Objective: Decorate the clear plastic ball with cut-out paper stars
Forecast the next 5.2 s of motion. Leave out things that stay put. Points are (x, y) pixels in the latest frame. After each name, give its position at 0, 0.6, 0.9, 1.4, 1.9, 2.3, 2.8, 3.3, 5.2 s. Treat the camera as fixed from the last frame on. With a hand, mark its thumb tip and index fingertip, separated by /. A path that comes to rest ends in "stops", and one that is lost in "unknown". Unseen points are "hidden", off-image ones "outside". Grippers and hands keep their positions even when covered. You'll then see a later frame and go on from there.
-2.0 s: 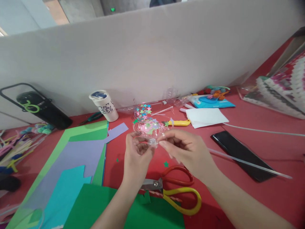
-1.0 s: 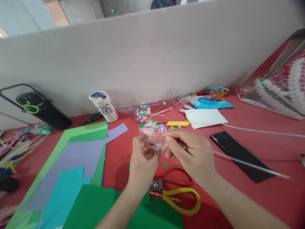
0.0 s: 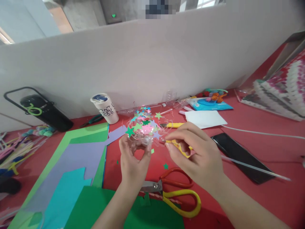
left hand: (149, 144)/(134, 136) (149, 144)/(137, 135) (149, 145)/(138, 136) (150, 148)/(140, 137) (147, 147)/(137, 136) (145, 143)/(133, 133) (146, 141)/(133, 133) (152, 145)/(138, 137) unknown
right hand: (171, 143)/(167, 143) (173, 143)/(172, 148) (179, 137)/(174, 141) (179, 130)/(178, 140) (178, 131)/(179, 141) (175, 132)/(174, 136) (174, 139)/(170, 137) (168, 145)/(169, 147) (183, 124)/(178, 120)

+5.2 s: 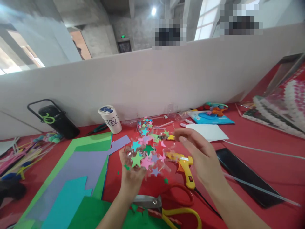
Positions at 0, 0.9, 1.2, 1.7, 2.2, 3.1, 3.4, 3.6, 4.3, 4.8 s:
clear plastic ball with paper stars: hidden (143, 143) (144, 144) (153, 149) (146, 143) (146, 148) (143, 145) (144, 144) (149, 144) (149, 145)
right hand: (180, 140)/(175, 136) (158, 160)/(157, 159) (158, 160)/(157, 162) (166, 158)/(164, 165) (169, 162)/(166, 163) (161, 161)/(161, 167) (162, 167)/(161, 171) (157, 167)/(155, 165) (160, 157)/(158, 156) (168, 155)/(163, 158)

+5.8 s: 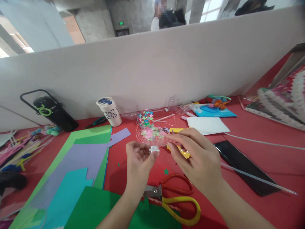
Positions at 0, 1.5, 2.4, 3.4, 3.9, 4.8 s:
right hand: (173, 142)/(166, 139) (166, 149)/(163, 155) (172, 150)/(167, 150) (164, 150)/(162, 148) (181, 138)/(179, 138) (169, 152)/(168, 156)

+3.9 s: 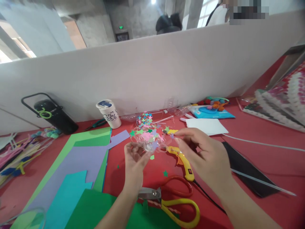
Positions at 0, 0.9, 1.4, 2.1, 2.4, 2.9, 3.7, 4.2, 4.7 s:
clear plastic ball with paper stars: (150, 138) (150, 140) (152, 140) (154, 140) (155, 141) (154, 139) (134, 145) (126, 143) (123, 146)
left hand: (149, 150)/(137, 145) (151, 152)/(141, 144) (152, 153)/(142, 146) (152, 155)/(144, 146) (152, 154)/(144, 145) (147, 152)/(140, 144) (125, 156)/(122, 149) (112, 152)/(108, 146) (113, 155)/(110, 151)
right hand: (179, 140)/(176, 140) (166, 154)/(165, 158) (173, 150)/(170, 154) (177, 148)/(172, 151) (172, 150)/(165, 151) (185, 146)/(187, 160) (176, 198)/(163, 189) (171, 202)/(172, 194) (154, 211)/(167, 210)

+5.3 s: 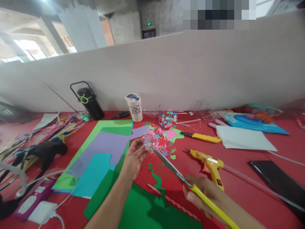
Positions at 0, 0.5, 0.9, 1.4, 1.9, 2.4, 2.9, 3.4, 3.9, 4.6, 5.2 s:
clear plastic ball with paper stars: (156, 142) (156, 142) (157, 144) (154, 140) (159, 143) (164, 143) (162, 143) (171, 147) (173, 146) (173, 155) (179, 158)
scissors with red and yellow handles: (189, 184) (190, 185) (189, 186) (190, 194) (173, 178) (167, 174) (170, 175) (166, 174) (161, 153) stops
left hand: (146, 145)/(143, 142) (145, 146)/(142, 142) (146, 147)/(144, 143) (143, 144)/(140, 141) (148, 148)/(144, 143) (158, 154)/(153, 149) (160, 155)/(154, 149) (168, 159)/(162, 150) (171, 159)/(165, 150) (174, 167)/(164, 150) (180, 171)/(167, 152)
right hand: (183, 193)/(197, 198) (186, 195)/(198, 200) (181, 199)/(201, 204) (190, 215)/(205, 208) (185, 191)/(179, 181) (172, 185)/(174, 182) (199, 171)/(196, 172) (195, 178)/(193, 178) (181, 149)/(182, 145) (188, 177)/(188, 176) (195, 171)/(191, 175)

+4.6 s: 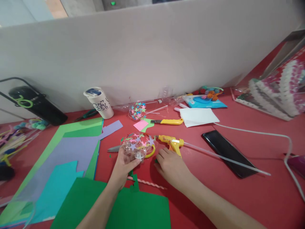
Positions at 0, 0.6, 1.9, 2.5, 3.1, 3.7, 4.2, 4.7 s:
clear plastic ball with paper stars: (138, 146) (143, 148) (142, 155) (140, 156) (137, 158) stops
yellow hot glue gun: (173, 142) (173, 142) (173, 142) (173, 142) (173, 142) (173, 144) (171, 133) (170, 144)
small dark green paper star: (156, 161) (156, 161) (159, 167) (162, 171) (145, 176) (136, 173) (129, 159) (146, 176)
left hand: (140, 158)/(131, 143) (145, 160)/(135, 144) (143, 165)/(135, 150) (133, 168)/(129, 149) (139, 179)/(145, 185) (137, 176)/(137, 183) (128, 163)/(130, 169) (144, 179)/(144, 185)
right hand: (156, 162)/(157, 161) (159, 155)/(157, 160) (161, 162)/(162, 167) (164, 165)/(165, 171) (153, 176)/(147, 179) (174, 151)/(180, 156) (170, 149)/(171, 148) unknown

